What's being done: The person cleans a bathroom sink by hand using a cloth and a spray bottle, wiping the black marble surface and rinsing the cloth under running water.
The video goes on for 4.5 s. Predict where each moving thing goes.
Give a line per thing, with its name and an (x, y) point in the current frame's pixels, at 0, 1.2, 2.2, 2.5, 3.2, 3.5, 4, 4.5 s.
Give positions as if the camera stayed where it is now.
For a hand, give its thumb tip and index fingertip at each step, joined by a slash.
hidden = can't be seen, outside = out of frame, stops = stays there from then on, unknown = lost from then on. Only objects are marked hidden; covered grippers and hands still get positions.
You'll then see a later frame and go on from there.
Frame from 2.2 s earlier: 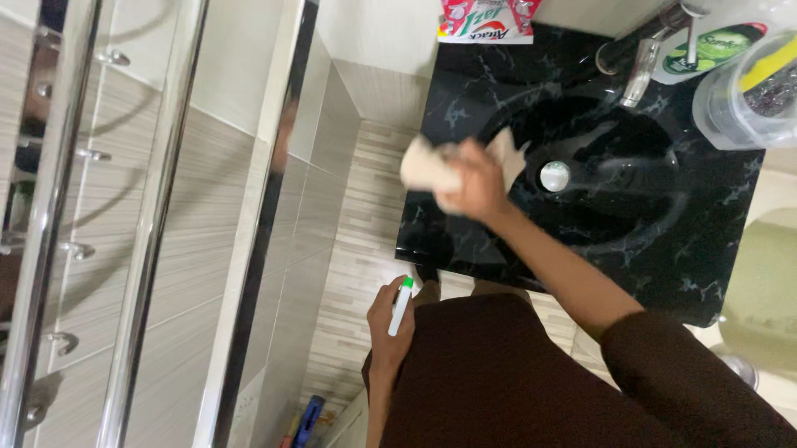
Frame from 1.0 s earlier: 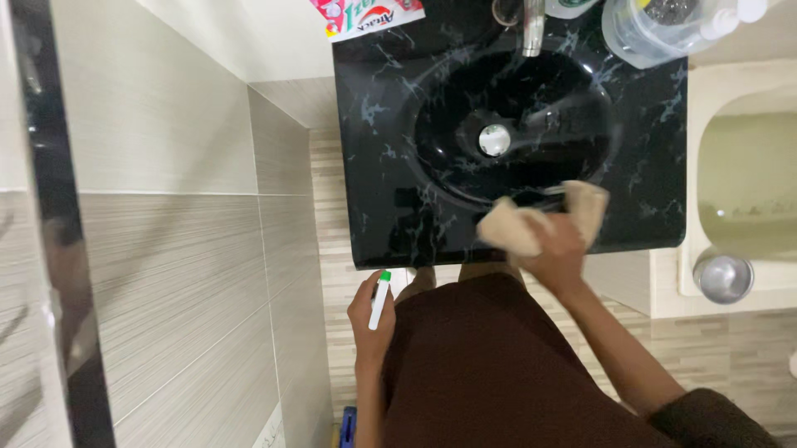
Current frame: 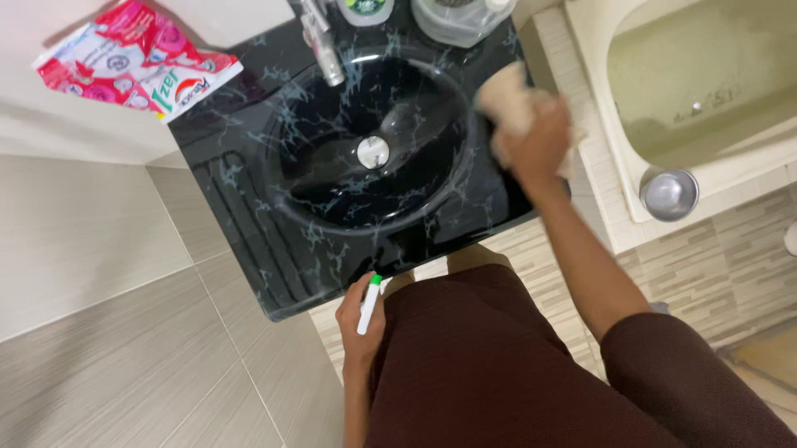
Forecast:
beige cloth: (517, 112) (515, 124) (328, 269) (225, 180) (247, 264) (328, 255) (260, 296) (296, 257)
white spray bottle with green nozzle: (369, 306) (412, 263) (398, 367) (383, 367) (328, 369) (315, 373) (303, 369) (317, 371)
left hand: (376, 290)/(374, 273) (414, 253)/(401, 239) (394, 359)/(376, 354) (378, 360)/(359, 353) (327, 361)/(309, 351) (313, 368)/(296, 358) (304, 366)/(286, 353) (318, 367)/(299, 355)
right hand: (504, 139)/(521, 112) (485, 158)/(493, 129) (355, 293)/(329, 308) (229, 213)/(205, 199) (261, 290)/(229, 295) (360, 280)/(337, 296) (260, 327)/(226, 332) (309, 276)/(277, 271)

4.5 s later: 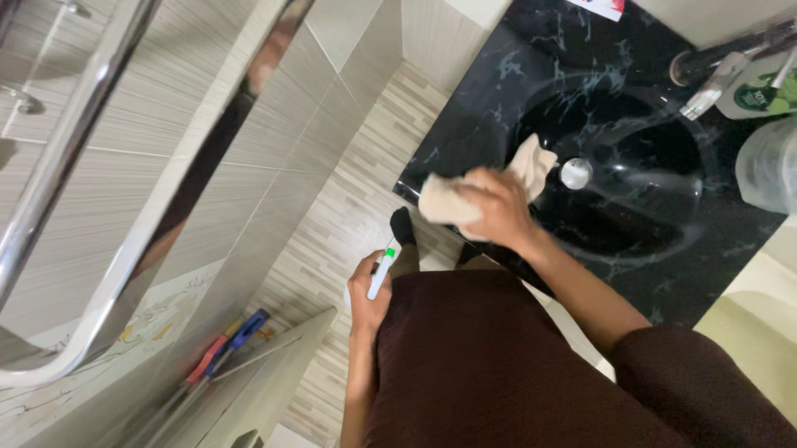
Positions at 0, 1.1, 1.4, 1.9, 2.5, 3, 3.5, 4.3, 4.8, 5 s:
beige cloth: (483, 193) (623, 297) (549, 238) (716, 340) (761, 331) outside (792, 299) (690, 307) (720, 327) (683, 353)
white spray bottle with green nozzle: (380, 275) (462, 332) (503, 342) (551, 339) (633, 352) (641, 350) (617, 349) (588, 356) (553, 362) (547, 371)
left hand: (383, 273)/(382, 249) (464, 323)/(465, 299) (506, 332)/(508, 308) (552, 332)/(563, 307) (641, 343)/(660, 329) (646, 345)/(663, 333) (623, 340)/(639, 326) (592, 347)/(604, 329) (556, 356)/(564, 334) (555, 355)/(562, 336)
right hand: (465, 213)/(463, 184) (584, 324)/(585, 301) (526, 262)/(531, 239) (690, 331)/(717, 322) (734, 337)/(771, 330) (770, 306)/outside (764, 299)/(795, 293) (628, 308)/(652, 287) (691, 335)/(717, 319) (656, 370)/(692, 332)

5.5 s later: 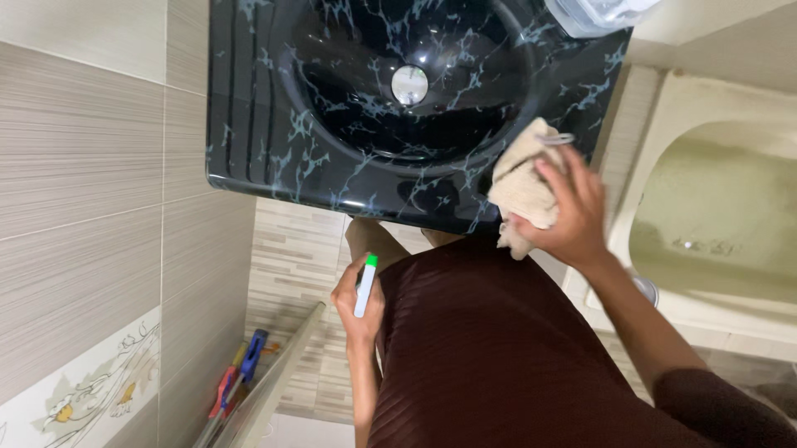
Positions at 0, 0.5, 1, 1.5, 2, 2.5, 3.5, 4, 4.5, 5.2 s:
beige cloth: (526, 187) (432, 202) (466, 167) (415, 192) (305, 199) (211, 219) (159, 174) (128, 173) (182, 75) (162, 158)
white spray bottle with green nozzle: (365, 286) (360, 292) (351, 286) (335, 281) (306, 294) (229, 314) (134, 256) (94, 250) (101, 263) (147, 264)
left hand: (370, 272)/(367, 251) (363, 274)/(360, 256) (354, 270)/(349, 251) (338, 264)/(331, 246) (306, 277)/(294, 261) (228, 299)/(213, 286) (137, 246)/(120, 225) (102, 239)/(89, 216) (107, 250)/(99, 231) (150, 257)/(135, 236)
right hand: (524, 212)/(545, 169) (431, 227)/(442, 184) (471, 188)/(472, 152) (429, 221)/(413, 174) (329, 210)/(283, 184) (231, 213)/(186, 205) (177, 171)/(142, 131) (150, 177)/(115, 137) (193, 97)/(183, 47) (185, 165)/(125, 151)

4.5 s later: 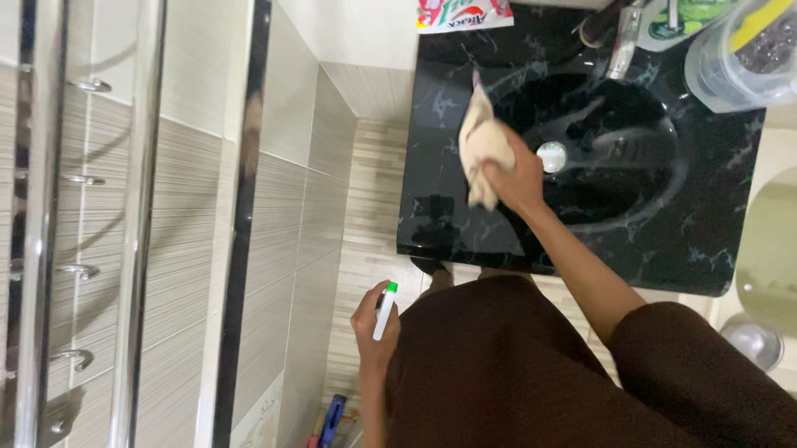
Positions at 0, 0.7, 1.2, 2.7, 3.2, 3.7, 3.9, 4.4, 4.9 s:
beige cloth: (483, 147) (442, 216) (449, 249) (440, 151) (452, 157) (466, 126) (508, 240) (536, 225) (780, 195)
white spray bottle with green nozzle: (385, 311) (423, 314) (447, 315) (473, 328) (475, 322) (496, 331) (503, 328) (536, 317) (582, 296)
left hand: (388, 299)/(386, 280) (423, 307)/(413, 286) (445, 306)/(435, 285) (473, 315)/(461, 296) (474, 313)/(464, 293) (496, 322)/(484, 302) (503, 314)/(492, 298) (536, 303)/(527, 284) (584, 281)/(589, 263)
right hand: (486, 165)/(494, 126) (454, 222)/(418, 209) (459, 242)/(428, 225) (453, 160)/(444, 134) (468, 175)/(451, 147) (479, 137)/(469, 109) (537, 250)/(515, 221) (540, 241)/(534, 208) (758, 210)/(787, 184)

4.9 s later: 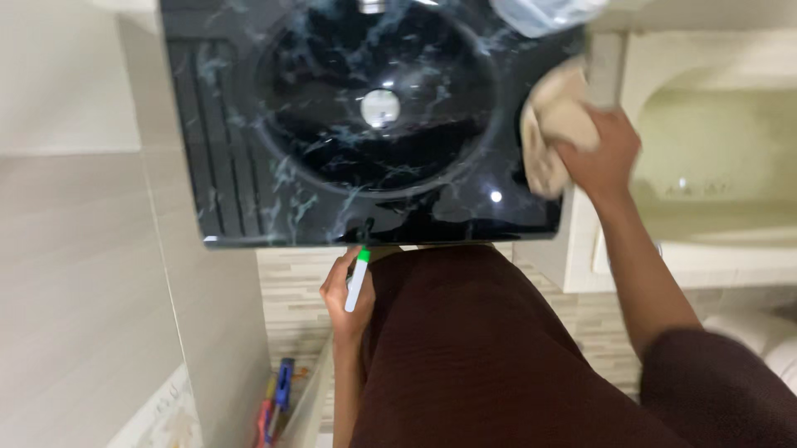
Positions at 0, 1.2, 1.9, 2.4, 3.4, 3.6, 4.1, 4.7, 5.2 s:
beige cloth: (555, 124) (545, 99) (420, 216) (306, 238) (418, 160) (290, 125) (437, 148) (366, 153) (286, 95)
white spray bottle with green nozzle: (356, 281) (395, 267) (342, 313) (313, 330) (304, 329) (305, 326) (314, 313) (331, 288) (318, 283)
left hand: (362, 263)/(360, 245) (398, 255)/(401, 238) (344, 299)/(336, 278) (313, 317)/(300, 297) (307, 314)/(292, 298) (307, 308)/(292, 294) (318, 299)/(304, 283) (335, 274)/(323, 256) (319, 268)/(308, 250)
right hand: (538, 144)/(561, 110) (529, 128)/(549, 87) (420, 225)/(399, 195) (335, 243)/(293, 224) (401, 162)/(383, 140) (292, 122)/(299, 94) (419, 152)/(404, 141) (362, 131)/(358, 117) (313, 108)/(294, 69)

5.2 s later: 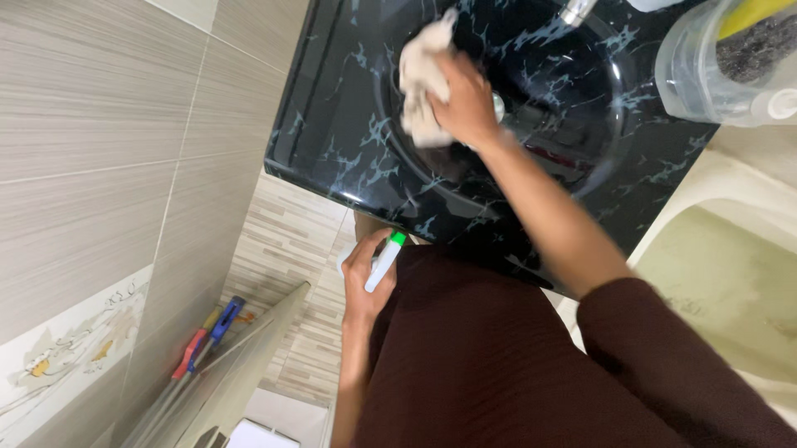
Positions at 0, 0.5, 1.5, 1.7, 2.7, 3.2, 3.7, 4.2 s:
beige cloth: (426, 85) (423, 111) (476, 215) (351, 126) (283, 151) (407, 226) (326, 52) (353, 157)
white spray bottle with green nozzle: (381, 264) (359, 271) (334, 264) (323, 276) (313, 304) (312, 296) (323, 287) (331, 277)
left hand: (387, 251)/(387, 230) (365, 259)/(362, 239) (342, 247)/(330, 242) (328, 257)/(317, 248) (317, 281)/(306, 270) (315, 275)/(304, 264) (330, 268)/(320, 254) (339, 260)/(329, 244)
right hand: (442, 107)/(447, 68) (424, 122)/(429, 96) (465, 204)/(457, 183) (364, 122)/(366, 95) (297, 141)/(269, 127) (427, 240)/(388, 225) (335, 63)/(347, 34) (366, 149)/(351, 128)

